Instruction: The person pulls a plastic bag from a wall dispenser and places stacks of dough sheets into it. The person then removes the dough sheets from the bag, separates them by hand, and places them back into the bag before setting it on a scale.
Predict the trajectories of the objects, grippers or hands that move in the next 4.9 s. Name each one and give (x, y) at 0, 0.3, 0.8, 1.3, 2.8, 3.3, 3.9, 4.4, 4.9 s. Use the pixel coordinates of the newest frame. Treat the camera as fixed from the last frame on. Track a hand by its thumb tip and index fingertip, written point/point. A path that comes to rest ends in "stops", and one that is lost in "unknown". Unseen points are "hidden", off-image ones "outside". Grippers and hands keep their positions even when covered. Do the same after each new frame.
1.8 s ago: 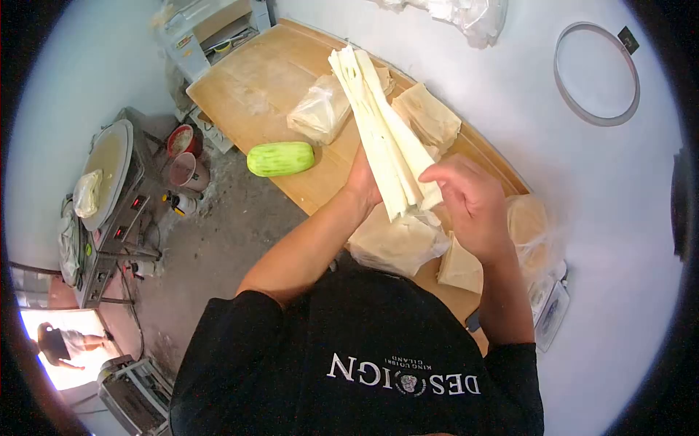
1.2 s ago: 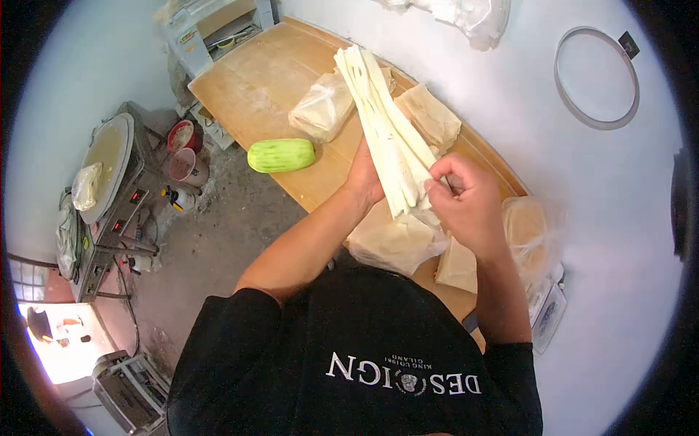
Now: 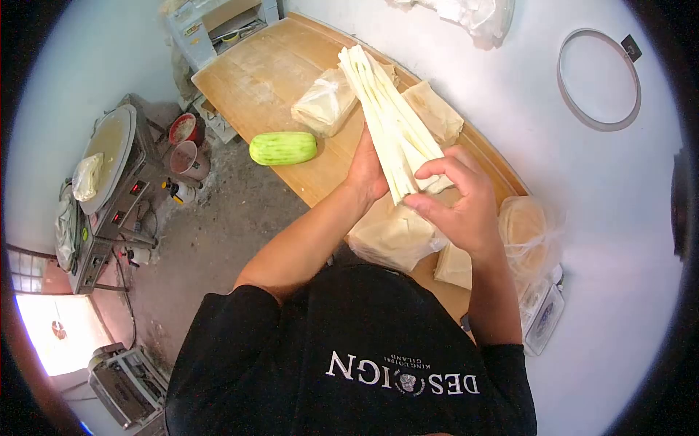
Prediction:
bundle of folded dough sheets: (393, 125) (396, 129) (394, 128) (392, 129) (397, 135) (385, 139) (409, 158) (399, 244) (389, 231)
left hand: (382, 118)/(408, 117) (382, 120)/(410, 120) (370, 121)/(404, 119) (365, 120)/(402, 118) (374, 127)/(408, 126) (378, 137)/(406, 137) (392, 124)/(414, 119) (369, 219)/(373, 221) (360, 217)/(359, 212)
right hand: (418, 192)/(427, 177) (427, 184)/(431, 176) (423, 187)/(431, 179) (427, 182)/(429, 175) (412, 203)/(416, 191) (421, 203)/(423, 198) (474, 194)/(456, 181) (433, 240)/(437, 230) (422, 241)/(425, 233)

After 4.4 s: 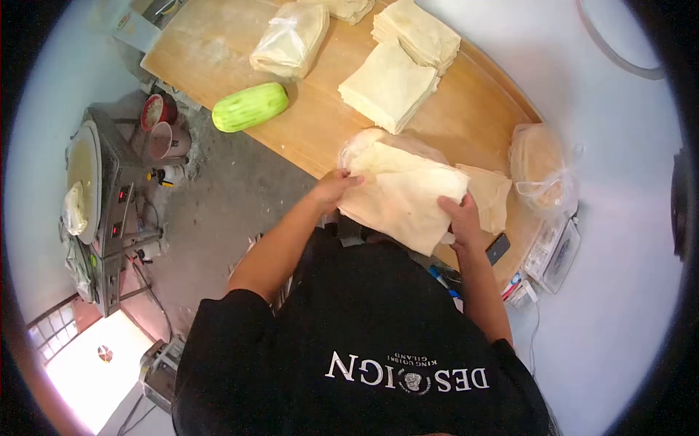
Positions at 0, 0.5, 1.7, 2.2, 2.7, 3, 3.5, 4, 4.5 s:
bundle of folded dough sheets: (402, 196) (390, 174) (396, 182) stops
folded dough sheet: (418, 33) (418, 33) (387, 4) (418, 17) (414, 11) (416, 7) outside (443, 69) (428, 117)
left hand: (362, 174)/(367, 173) (353, 166)/(352, 159) (329, 119)/(331, 127) (330, 118)/(332, 127) (326, 113)/(327, 121) (379, 23)/(382, 10) (434, 20)/(438, 31) (435, 40)/(466, 42) (385, 106)/(423, 83)
right hand: (441, 198)/(445, 181) (428, 184)/(431, 174) (387, 14)/(398, 7) (432, 16)/(435, 15) (426, 12)/(427, 13) (430, 9)/(431, 9) outside (515, 103)/(507, 80) (485, 154)/(474, 129)

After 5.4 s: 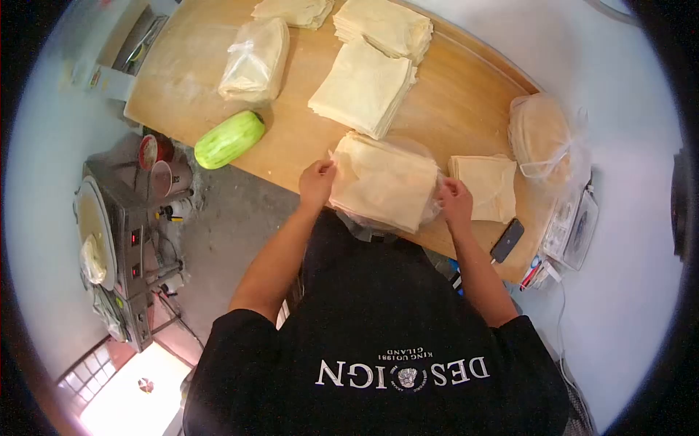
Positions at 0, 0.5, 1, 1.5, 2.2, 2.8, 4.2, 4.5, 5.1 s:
folded dough sheet: (383, 181) (383, 181) (383, 181) (383, 181) (426, 223) hidden hidden hidden hidden
clear plastic bag: (384, 190) (387, 184) (390, 182) (382, 187) (400, 204) (424, 198) (387, 188) stops
left hand: (335, 167)/(332, 164) (343, 147)/(341, 152) (400, 174)/(400, 166) (346, 189)/(327, 179) (348, 221)/(334, 216) (409, 258)/(424, 234) (405, 191)/(404, 205) (391, 206)/(391, 209) (392, 186)/(395, 188)
right hand: (437, 190)/(442, 181) (451, 161)/(452, 165) (439, 178)/(441, 180) (444, 207)/(447, 205) (484, 218)/(479, 219) (416, 248)/(405, 216) (423, 212)/(424, 213) (408, 199)/(409, 198) (418, 167)/(419, 166)

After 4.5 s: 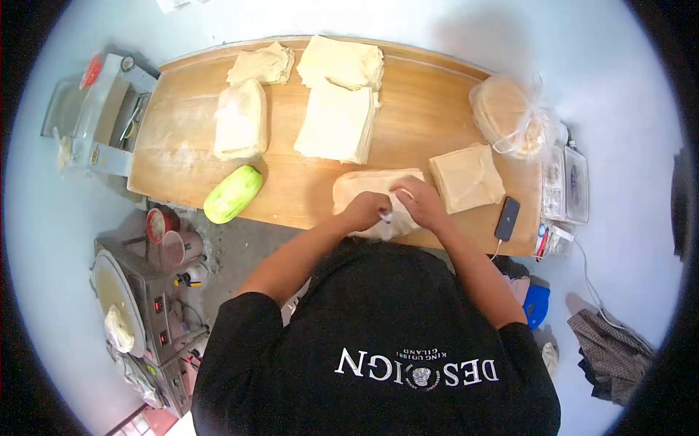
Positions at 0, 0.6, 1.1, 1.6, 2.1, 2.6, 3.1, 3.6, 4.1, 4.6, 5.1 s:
left hand: (385, 213)/(386, 216) (382, 197)/(385, 198) (382, 196)/(386, 196) (375, 194)/(381, 196) (367, 217)/(365, 214) (389, 215)/(387, 213) (389, 205)/(388, 204) (386, 208)/(379, 207) (380, 196)/(377, 197) (369, 208)/(364, 207) (365, 213)/(362, 210)
right hand: (396, 201)/(398, 201) (397, 173)/(399, 172) (392, 215)/(387, 206) (389, 207)/(392, 204) (380, 189)/(385, 193) (381, 188)/(387, 192) (388, 196)/(387, 197) (400, 216)/(400, 217) (384, 197)/(380, 199) (391, 193)/(391, 190) (391, 213)/(390, 211)

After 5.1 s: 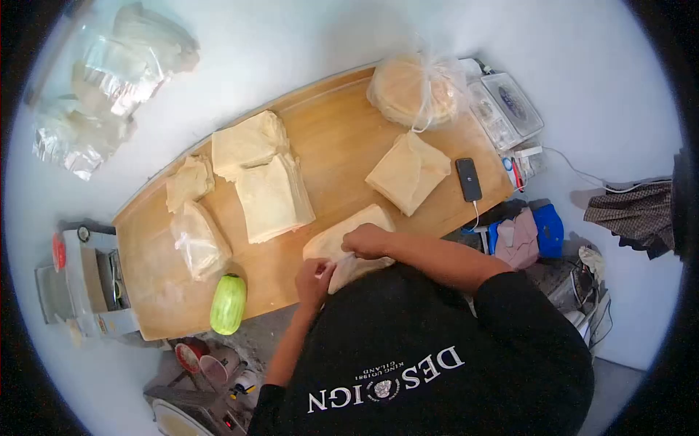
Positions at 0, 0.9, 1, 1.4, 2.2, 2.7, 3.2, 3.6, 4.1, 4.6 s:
clear plastic bag: (347, 246) (515, 102) (519, 96) (517, 99) (530, 95) (535, 100) (533, 99) (531, 98) (531, 105) (515, 95)
left hand: (330, 265)/(327, 265) (349, 310)/(349, 311) (362, 310)/(362, 312) (408, 225)/(406, 228) (493, 151)/(499, 138) (494, 149)/(501, 136) (487, 160)/(491, 151) (487, 146)/(493, 135) (491, 165)/(494, 159) (469, 178)/(469, 170)
right hand: (354, 250)/(353, 249) (525, 100)/(530, 98) (528, 94)/(534, 93) (526, 91)/(532, 91) (543, 88)/(548, 90) (550, 93)/(552, 95) (549, 94)/(552, 96) (549, 97)/(550, 97) (545, 99)/(549, 100) (526, 88)/(529, 86)

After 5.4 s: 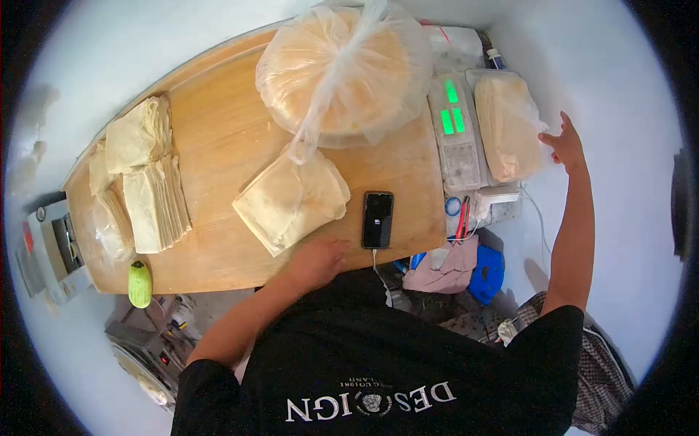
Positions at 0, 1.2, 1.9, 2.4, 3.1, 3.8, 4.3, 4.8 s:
clear plastic bag: (510, 126) (506, 126) (509, 123) (509, 128) (510, 138) (190, 267) (104, 283) (79, 284)
left hand: (342, 261)/(348, 244) (341, 266)/(346, 249) (302, 288)/(303, 271) (310, 293)/(309, 276) (297, 290)/(296, 274) (217, 291)/(221, 277) (169, 298)/(171, 288) (155, 297)/(157, 287)
right hand: (542, 135)/(563, 113) (520, 134)/(534, 116) (530, 122)/(540, 110) (523, 125)/(538, 111) (543, 123)/(551, 129) (202, 254)/(207, 259) (94, 270)/(94, 271) (64, 277)/(65, 275)

